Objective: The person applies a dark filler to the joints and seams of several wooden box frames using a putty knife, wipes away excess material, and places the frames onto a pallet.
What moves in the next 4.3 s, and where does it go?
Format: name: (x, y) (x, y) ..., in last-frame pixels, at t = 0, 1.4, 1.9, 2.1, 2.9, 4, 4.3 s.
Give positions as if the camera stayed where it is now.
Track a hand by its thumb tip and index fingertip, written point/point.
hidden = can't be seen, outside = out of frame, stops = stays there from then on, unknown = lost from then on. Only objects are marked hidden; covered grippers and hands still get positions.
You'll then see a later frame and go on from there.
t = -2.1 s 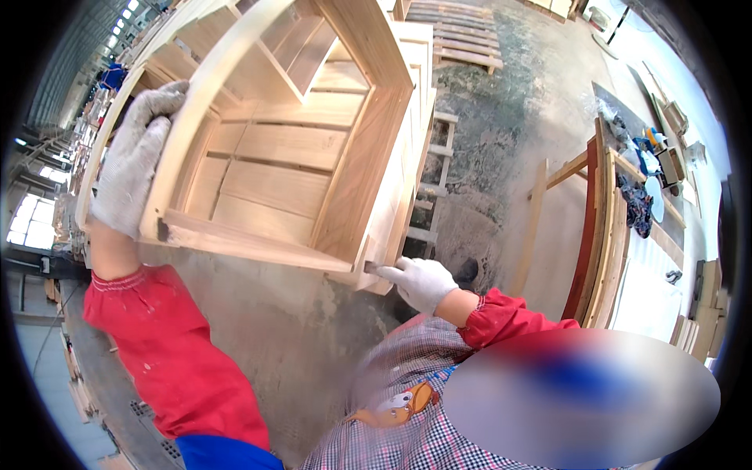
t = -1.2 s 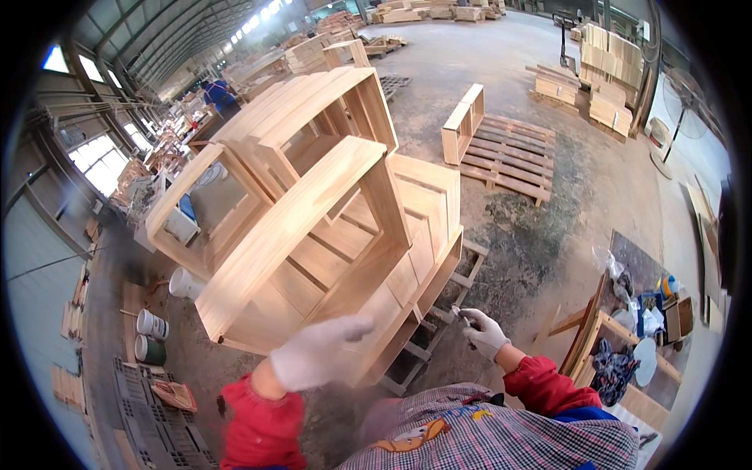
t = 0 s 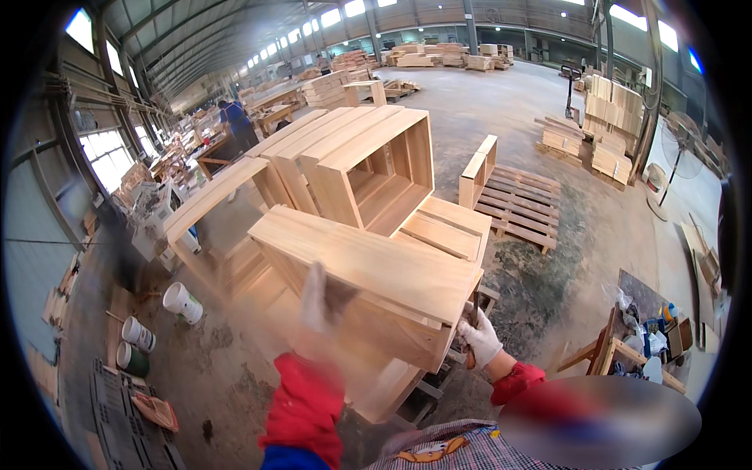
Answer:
wooden box frame: (364, 288) (320, 285) (312, 283) (312, 284) (317, 289) (325, 295) (326, 293)
putty knife: (475, 313) (335, 268) (291, 276) (287, 275) (297, 244) (314, 251) (315, 232)
left hand: (320, 266)/(338, 262) (361, 357)/(367, 356) (371, 363)/(380, 358) (374, 362)/(381, 354) (380, 360)/(385, 359) (376, 362)/(382, 361) (374, 362)/(379, 362)
right hand: (457, 325)/(456, 306) (370, 304)/(337, 261) (321, 315)/(294, 267) (316, 314)/(289, 268) (325, 283)/(299, 241) (363, 274)/(322, 246) (355, 260)/(315, 233)

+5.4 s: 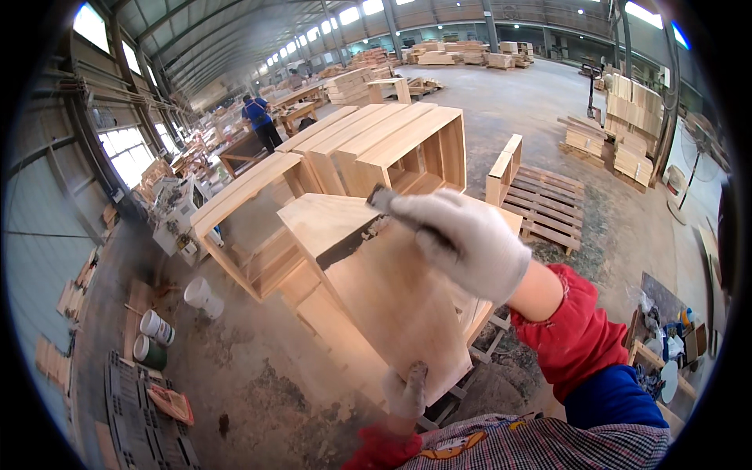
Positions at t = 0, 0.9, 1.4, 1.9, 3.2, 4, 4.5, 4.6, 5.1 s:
wooden box frame: (378, 288) (374, 293) (374, 295) (375, 294) (373, 291) (361, 276) (350, 247) stops
putty knife: (397, 209) (412, 236) (380, 268) (413, 253) (362, 277) (481, 234) (423, 367) stops
left hand: (417, 364)/(421, 360) (414, 371)/(413, 360) (413, 369)/(413, 360) (413, 368)/(418, 367) (418, 370)/(419, 361) (392, 338)/(396, 338) (348, 265)/(350, 255) (349, 263)/(351, 253) (353, 264)/(356, 253)
right hand: (431, 239)/(403, 208) (448, 260)/(416, 233) (435, 282)/(385, 262) (446, 282)/(418, 248) (425, 300)/(370, 267) (505, 260)/(479, 225) (442, 391)/(425, 363) (437, 391)/(419, 363) (436, 389)/(419, 365)

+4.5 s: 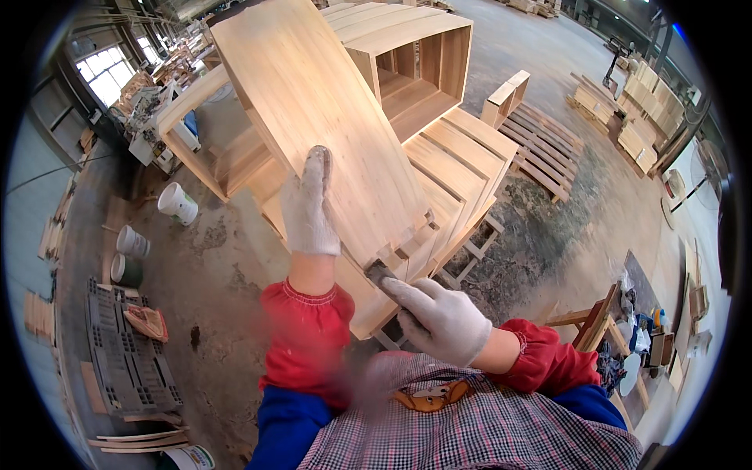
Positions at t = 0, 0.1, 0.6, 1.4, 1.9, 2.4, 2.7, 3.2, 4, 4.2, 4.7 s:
putty knife: (389, 284) (383, 282) (383, 282) (399, 269) (387, 268) (408, 261) (402, 268) (406, 259) (396, 277) (384, 269) (393, 268)
right hand: (408, 317)/(392, 280) (402, 317)/(385, 280) (400, 314)/(384, 281) (414, 297)/(398, 270) (429, 291)/(400, 264) (436, 292)/(415, 256) (421, 298)/(404, 261) (423, 289)/(406, 258) (419, 302)/(398, 271) (431, 288)/(394, 261) (448, 284)/(408, 262)

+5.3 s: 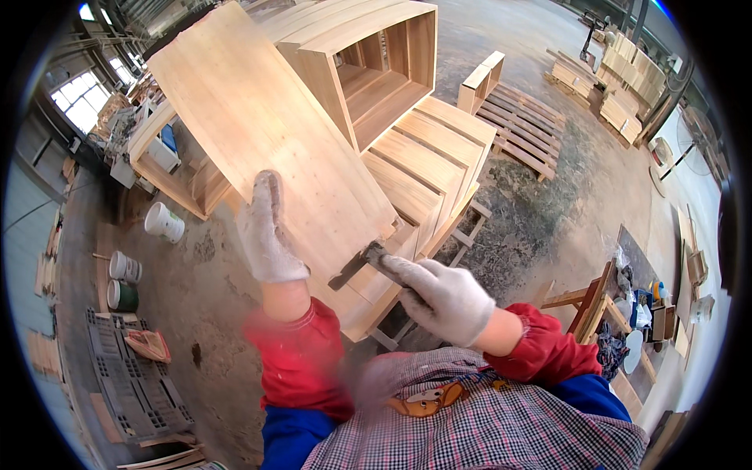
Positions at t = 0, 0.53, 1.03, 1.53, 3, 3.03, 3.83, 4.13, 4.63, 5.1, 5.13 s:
putty knife: (388, 263) (389, 266) (389, 259) (388, 263) (389, 264) (388, 264) (370, 289) (373, 266) (401, 253) (395, 266) (392, 266)
left hand: (253, 190)/(265, 172) (248, 194)/(265, 168) (246, 194)/(250, 173) (244, 192)/(251, 173) (244, 190)/(255, 171) (243, 189)/(257, 171) (243, 192)/(254, 173) (244, 191)/(254, 173) (241, 198)/(248, 176) stops
right hand: (410, 292)/(393, 259) (410, 295)/(394, 264) (403, 287)/(389, 256) (405, 277)/(389, 275) (417, 288)/(391, 261) (416, 286)/(391, 260) (418, 314)/(378, 290) (423, 279)/(375, 265) (424, 283)/(407, 254) (419, 290)/(402, 264) (419, 291)/(400, 265)

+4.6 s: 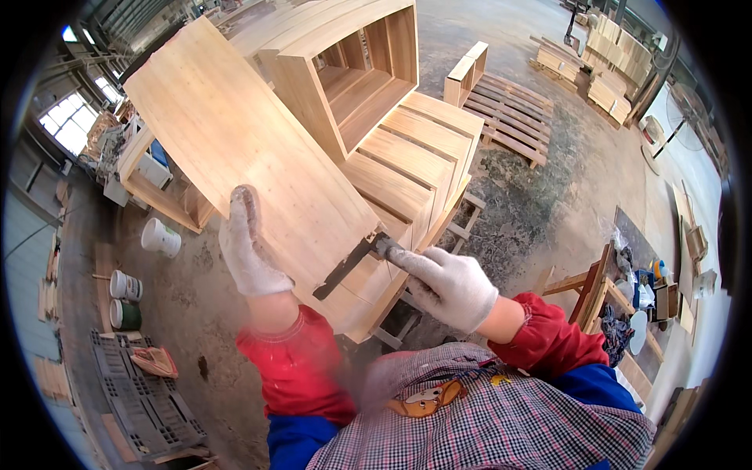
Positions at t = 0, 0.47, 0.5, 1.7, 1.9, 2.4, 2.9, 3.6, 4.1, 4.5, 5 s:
wooden box frame: (251, 159) (250, 158) (251, 157) (250, 161) (253, 157) (250, 160) (248, 158) (253, 156) (255, 156) (261, 164) (352, 202)
putty knife: (394, 253) (388, 266) (385, 267) (400, 234) (402, 240) (398, 246) (405, 248) (420, 216) (404, 223) (427, 227) (488, 264)
left hand: (230, 209)/(236, 187) (243, 215)/(234, 188) (244, 214)/(235, 188) (243, 226)/(231, 194) (261, 225)/(239, 190) (259, 224)/(233, 198) (244, 225)/(232, 194) (248, 223)/(236, 194) (236, 220)/(242, 199) (273, 217)/(282, 210) (458, 285)/(441, 259)
right hand: (419, 281)/(399, 253) (414, 289)/(395, 264) (414, 289)/(393, 265) (429, 262)/(407, 237) (434, 266)/(410, 243) (428, 274)/(410, 250) (424, 271)/(409, 247) (460, 231)/(423, 212) (445, 236)/(407, 218) (463, 240)/(430, 219) (479, 216)/(470, 201)

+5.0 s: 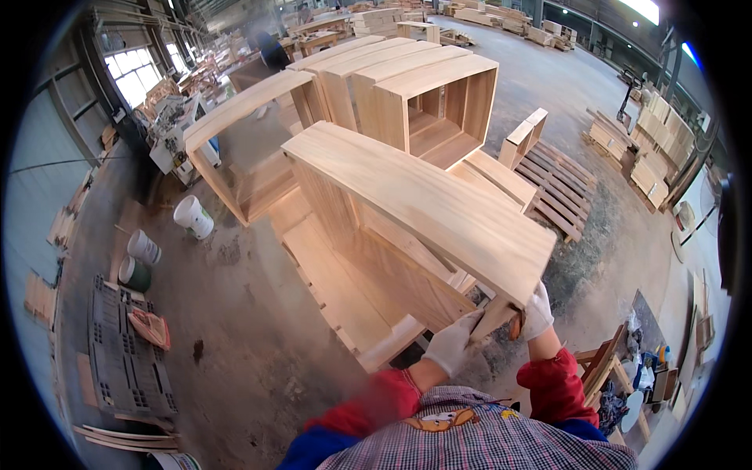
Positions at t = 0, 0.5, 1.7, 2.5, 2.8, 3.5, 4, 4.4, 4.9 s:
wooden box frame: (411, 241) (422, 239) (530, 300) (576, 257) (590, 228) (614, 165) (606, 149) (612, 145) (590, 133)
putty knife: (517, 322) hidden hidden hidden hidden (653, 232) (657, 222) (650, 181) (618, 150)
left hand: (487, 336)/(477, 310) (335, 171)/(364, 156) (596, 395)/(595, 386) (622, 281)/(622, 282) (625, 222)/(625, 226) (606, 155)/(605, 158) (603, 142)/(602, 146) (608, 141)/(606, 143) (587, 131)/(583, 135)
right hand: (520, 278)/(513, 263) (501, 331)/(500, 302) (581, 373)/(572, 369) (586, 343)/(579, 341) (610, 305)/(604, 303) (651, 230)/(648, 231) (654, 219)/(652, 219) (647, 181)/(645, 182) (617, 151)/(615, 153)

